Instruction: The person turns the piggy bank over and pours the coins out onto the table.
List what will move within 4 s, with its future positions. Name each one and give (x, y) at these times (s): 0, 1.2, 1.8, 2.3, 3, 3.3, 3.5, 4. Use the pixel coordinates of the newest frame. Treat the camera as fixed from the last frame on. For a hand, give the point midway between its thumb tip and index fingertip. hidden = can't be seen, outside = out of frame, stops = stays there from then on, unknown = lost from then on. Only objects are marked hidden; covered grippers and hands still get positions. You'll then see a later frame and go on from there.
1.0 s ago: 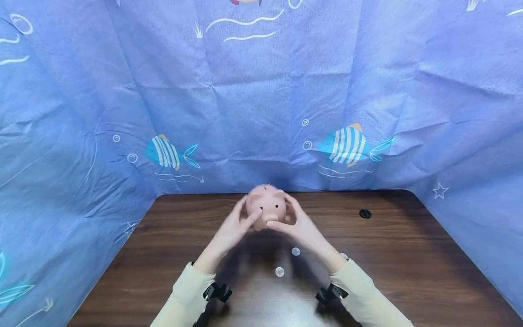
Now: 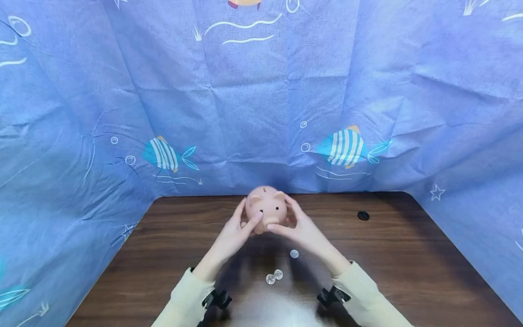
pink piggy bank: (266, 209) (259, 199) (257, 226) (252, 204) (255, 228) (253, 218) (249, 215) (254, 223)
left hand: (253, 207) (244, 207) (244, 221) (237, 210) (244, 224) (240, 216) (230, 220) (241, 219)
right hand: (275, 210) (272, 212) (263, 222) (264, 215) (261, 224) (261, 217) (265, 222) (259, 218)

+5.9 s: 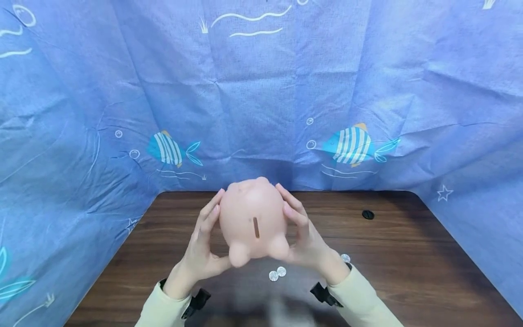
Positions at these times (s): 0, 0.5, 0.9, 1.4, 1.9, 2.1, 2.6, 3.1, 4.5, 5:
pink piggy bank: (253, 220) (254, 218) (253, 202) (245, 221) (247, 222) (241, 206) (244, 224) (242, 208) (236, 226) (247, 217)
left hand: (232, 222) (242, 215) (237, 206) (229, 219) (232, 220) (221, 218) (232, 220) (227, 214) (216, 228) (234, 218)
right hand: (269, 221) (261, 218) (262, 211) (251, 220) (253, 220) (254, 218) (250, 221) (252, 215) (252, 227) (251, 214)

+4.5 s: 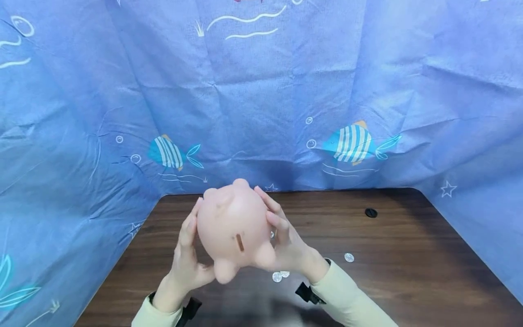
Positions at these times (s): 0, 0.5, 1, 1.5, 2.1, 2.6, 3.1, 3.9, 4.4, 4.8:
pink piggy bank: (235, 228) (248, 218) (236, 224) (247, 226) (241, 218) (249, 227) (232, 204) (240, 200) (246, 207) (251, 216)
left hand: (214, 231) (235, 219) (213, 226) (235, 227) (221, 224) (238, 229) (213, 212) (226, 206) (232, 213) (237, 219)
right hand: (250, 229) (252, 216) (255, 227) (251, 225) (254, 222) (251, 225) (248, 215) (249, 205) (254, 213) (257, 217)

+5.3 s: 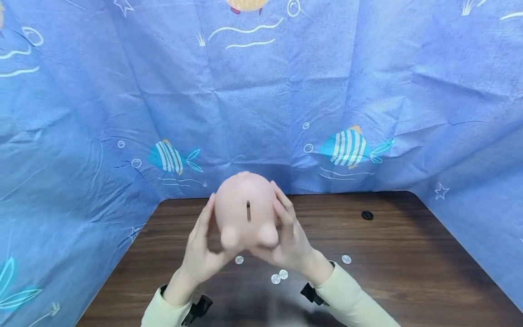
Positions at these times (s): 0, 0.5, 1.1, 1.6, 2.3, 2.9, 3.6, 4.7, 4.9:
pink piggy bank: (247, 211) (253, 217) (250, 201) (251, 211) (253, 227) (246, 221) (253, 216) (246, 207) (246, 219)
left hand: (228, 217) (241, 219) (237, 212) (240, 215) (241, 227) (228, 230) (240, 221) (236, 217) (228, 228)

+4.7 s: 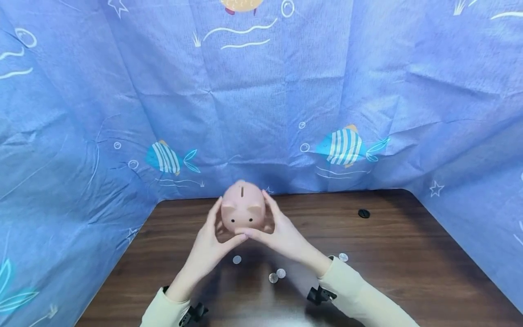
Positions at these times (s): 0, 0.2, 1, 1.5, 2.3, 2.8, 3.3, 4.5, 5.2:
pink piggy bank: (243, 207) (242, 218) (246, 210) (251, 217) (248, 235) (256, 231) (248, 238) (248, 236) (252, 217)
left hand: (232, 217) (224, 228) (234, 220) (239, 219) (232, 240) (246, 239) (230, 240) (232, 242) (240, 224)
right hand: (254, 212) (259, 221) (255, 214) (261, 213) (265, 237) (265, 229) (266, 236) (262, 238) (258, 215)

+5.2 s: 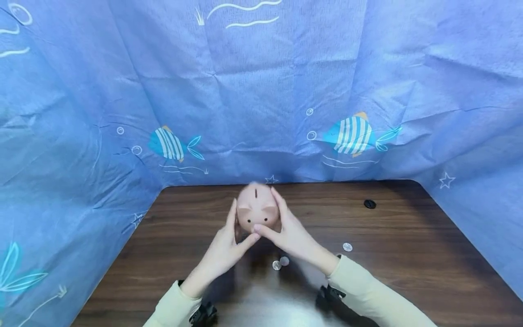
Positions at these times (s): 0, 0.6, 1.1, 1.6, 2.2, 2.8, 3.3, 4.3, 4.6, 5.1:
pink piggy bank: (257, 208) (258, 221) (255, 208) (259, 214) (262, 204) (259, 209) (255, 201) (268, 203) (281, 204) (291, 183)
left hand: (245, 215) (245, 221) (234, 217) (246, 217) (248, 217) (243, 224) (239, 218) (255, 211) (261, 213) (273, 197)
right hand: (263, 207) (263, 211) (267, 214) (266, 209) (270, 211) (270, 219) (268, 213) (276, 205) (293, 215) (299, 195)

